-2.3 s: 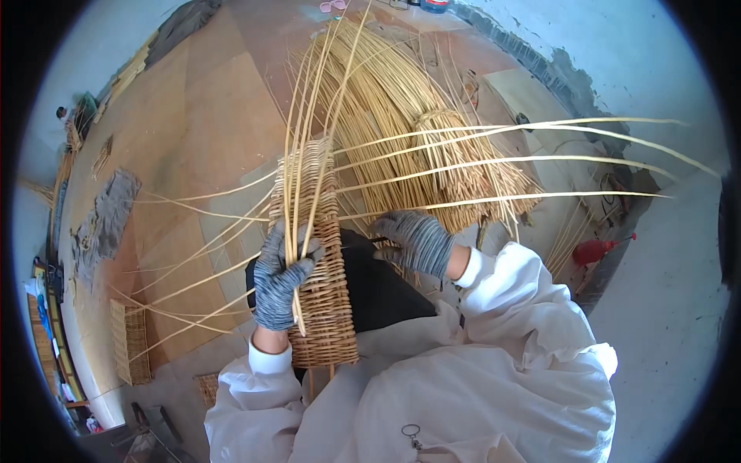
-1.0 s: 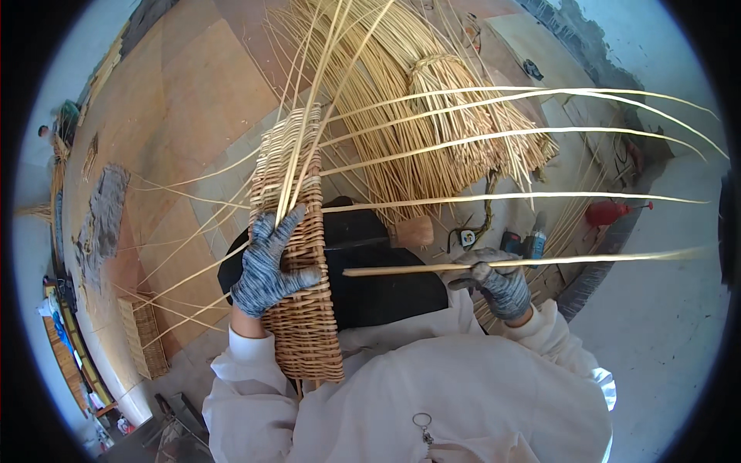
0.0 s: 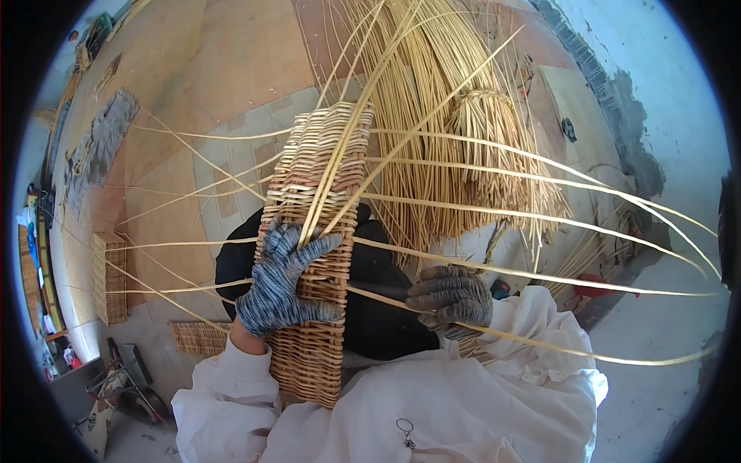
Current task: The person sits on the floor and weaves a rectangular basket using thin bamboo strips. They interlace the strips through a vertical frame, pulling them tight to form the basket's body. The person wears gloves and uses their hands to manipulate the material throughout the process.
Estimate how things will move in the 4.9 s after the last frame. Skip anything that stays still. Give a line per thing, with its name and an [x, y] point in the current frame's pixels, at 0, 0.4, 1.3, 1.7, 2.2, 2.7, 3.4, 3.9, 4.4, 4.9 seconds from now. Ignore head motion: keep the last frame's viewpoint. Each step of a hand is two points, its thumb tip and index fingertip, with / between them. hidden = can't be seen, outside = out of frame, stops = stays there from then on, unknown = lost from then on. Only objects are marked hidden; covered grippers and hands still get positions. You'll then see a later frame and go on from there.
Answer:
woven rectangular basket base: [313, 249] [311, 253] [303, 258] [312, 250] [313, 254] [313, 250] [302, 238] [298, 229] stops
knife with wooden handle: hidden hidden hidden [476, 238] [410, 336] [404, 338] [404, 320] [400, 322] [396, 316] [393, 318]
thin bamboo strip: [521, 339] [525, 358] [543, 359] [550, 245] [509, 289] [512, 283] [510, 261] [501, 281] [480, 269] [482, 270]
left hand: [339, 317]/[332, 240] [340, 314]/[331, 239] [333, 277]/[333, 238] [335, 266]/[332, 224] [335, 349]/[323, 269] [335, 346]/[321, 267] [340, 332]/[324, 256] [341, 340]/[331, 270] stops
right hand: [418, 316]/[435, 313] [411, 315]/[421, 315] [436, 335]/[425, 325] [456, 249]/[451, 245] [427, 360]/[412, 324] [420, 359]/[404, 328] [423, 338]/[398, 309] [417, 340]/[391, 319] [414, 322]/[389, 313] [407, 322]/[383, 309]

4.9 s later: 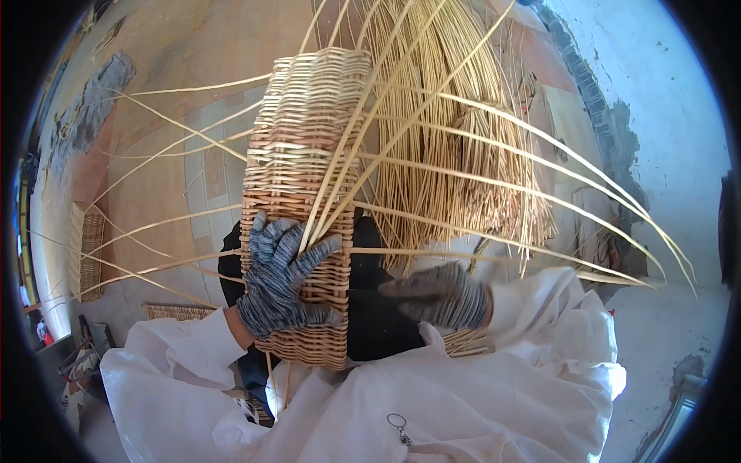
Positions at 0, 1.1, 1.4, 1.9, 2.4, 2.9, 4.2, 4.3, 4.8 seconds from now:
woven rectangular basket base: [301, 203] [296, 256] [309, 239] [303, 233] [310, 233] [313, 238] [315, 242] [319, 240] [317, 209]
knife with wooden handle: [394, 301] [392, 284] [394, 276] [400, 275] [413, 286] [405, 298] [406, 302] [413, 310] [411, 334]
thin bamboo strip: [486, 257] [548, 307] [545, 295] [536, 285] [523, 287] [510, 284] [510, 310] [514, 310] [533, 237]
thin bamboo strip: hidden hidden [394, 100] [543, 236] [525, 339] [537, 338] [538, 380] [525, 383] [548, 285]
left hand: [339, 320]/[333, 241] [308, 278]/[291, 219] [325, 271]/[328, 242] [306, 271]/[312, 227] [334, 314]/[334, 237] [344, 323]/[339, 238] [335, 294]/[345, 248] [337, 294]/[343, 239] [330, 318]/[329, 230]
right hand: [407, 306]/[385, 290] [377, 252]/[390, 230] [324, 217]/[325, 208] [466, 257]/[454, 246] [464, 323]/[475, 323] [443, 329]/[447, 324] [419, 322]/[409, 305] [434, 323]/[429, 307] [425, 363]/[416, 328]

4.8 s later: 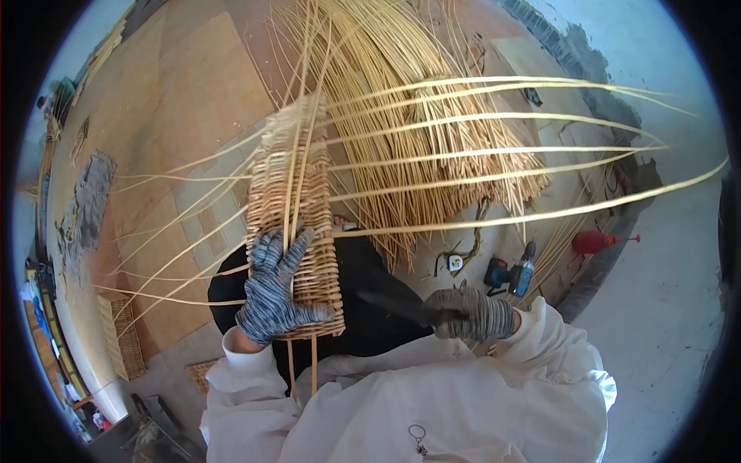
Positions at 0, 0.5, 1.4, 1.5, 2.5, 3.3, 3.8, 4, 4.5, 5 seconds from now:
woven rectangular basket base: [291, 220] [290, 206] [279, 202] [280, 201] [290, 214] [295, 226] [291, 216] [294, 212] [289, 218] [291, 221]
knife with wooden handle: [415, 310] [401, 301] [387, 282] [385, 278] [383, 258] [398, 259] [398, 257] [397, 260] [425, 269] [449, 276]
thin bamboo strip: [498, 177] [488, 184] [468, 167] [467, 168] [520, 172] [516, 186] [508, 181] [497, 177] [492, 174] [503, 180]
thin bamboo strip: [533, 218] [515, 254] [516, 224] [511, 225] [551, 206] [536, 213] [532, 212] [530, 206] [529, 205] [554, 212]
thin bamboo strip: hidden hidden hidden hidden hidden [537, 250] [542, 268] [540, 247] [545, 268] [554, 210]
thin bamboo strip: hidden hidden hidden hidden hidden [344, 106] [360, 112] [371, 106] [355, 117] [343, 117]
left hand: [332, 313]/[307, 234] [340, 330]/[310, 246] [335, 320]/[308, 242] [337, 322]/[312, 243] [343, 302]/[314, 230] [315, 282]/[297, 236] [341, 303]/[310, 230] [347, 303]/[318, 228] stops
right hand: [436, 335]/[418, 303] [420, 321]/[402, 293] [402, 294]/[382, 271] [404, 294]/[376, 267] [395, 265]/[392, 243] [478, 280]/[479, 275] [452, 285]/[458, 280] [425, 277]/[422, 267] [411, 284]/[416, 273] [459, 286]/[447, 273]

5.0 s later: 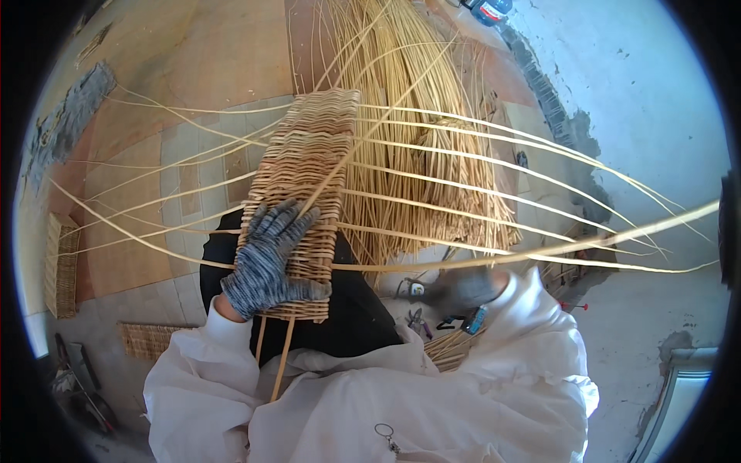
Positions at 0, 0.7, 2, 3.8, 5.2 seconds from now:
knife with wooden handle: [419, 292] [384, 322] [376, 293] [394, 293] [385, 288]
thin bamboo strip: [492, 221] [482, 217] [463, 204] [502, 241] [480, 241]
thin bamboo strip: [527, 256] [502, 247] [480, 240] [521, 257] [496, 256]
thin bamboo strip: [527, 255] [497, 283] [485, 250] [514, 272] [491, 257]
thin bamboo strip: [376, 125] [386, 148] [392, 140] [498, 315] [500, 308]
left hand: [326, 293]/[312, 213] [325, 333]/[322, 240] [333, 322]/[327, 240] [324, 329]/[325, 251] [331, 322]/[327, 250]
right hand: [426, 302]/[417, 289] [397, 346]/[386, 316] [379, 292]/[365, 276] [462, 319]/[449, 306] [421, 316]/[427, 310]

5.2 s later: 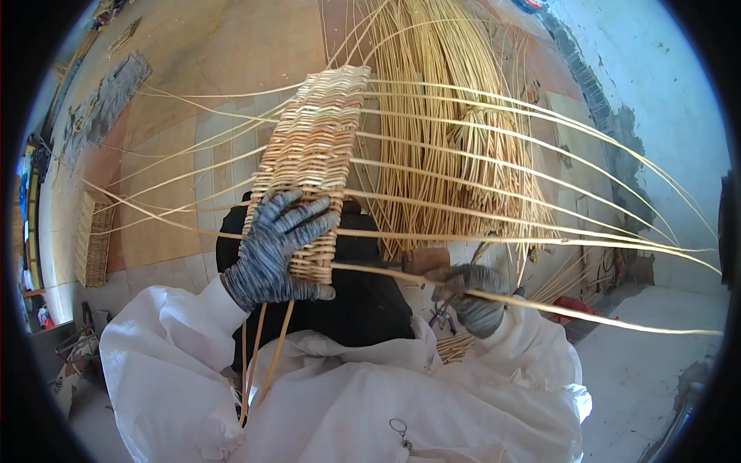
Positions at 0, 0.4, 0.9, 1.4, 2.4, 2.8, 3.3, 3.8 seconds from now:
woven rectangular basket base: [306, 174] [305, 178] [302, 170] [304, 172] [291, 175] [291, 173] [284, 182] [295, 239]
thin bamboo strip: [509, 220] [511, 235] [510, 209] [525, 237] [518, 230] [477, 219] [476, 292] [472, 335]
thin bamboo strip: [527, 241] [525, 255] [529, 231] [543, 251] [546, 253] [498, 235] [461, 333] [437, 381]
thin bamboo strip: [521, 241] [519, 255] [523, 231] [536, 250] [538, 252] [491, 237] [462, 335] [442, 384]
thin bamboo strip: [527, 304] [513, 318] [526, 302] [521, 339] [486, 282] [471, 265] [555, 94] [434, 395]
left hand: [332, 296]/[335, 217] [324, 308]/[336, 238] [332, 291]/[339, 226] [331, 300]/[338, 238] [332, 294]/[324, 221] [332, 299]/[326, 220] [331, 269]/[323, 206] [299, 360]/[305, 354]
right hand: [436, 302]/[442, 296] [437, 275]/[419, 279] [410, 281]/[411, 274] [411, 284]/[399, 270] [364, 278]/[358, 256] [351, 273]/[345, 260] [359, 257]/[356, 243] [331, 373]/[325, 357]

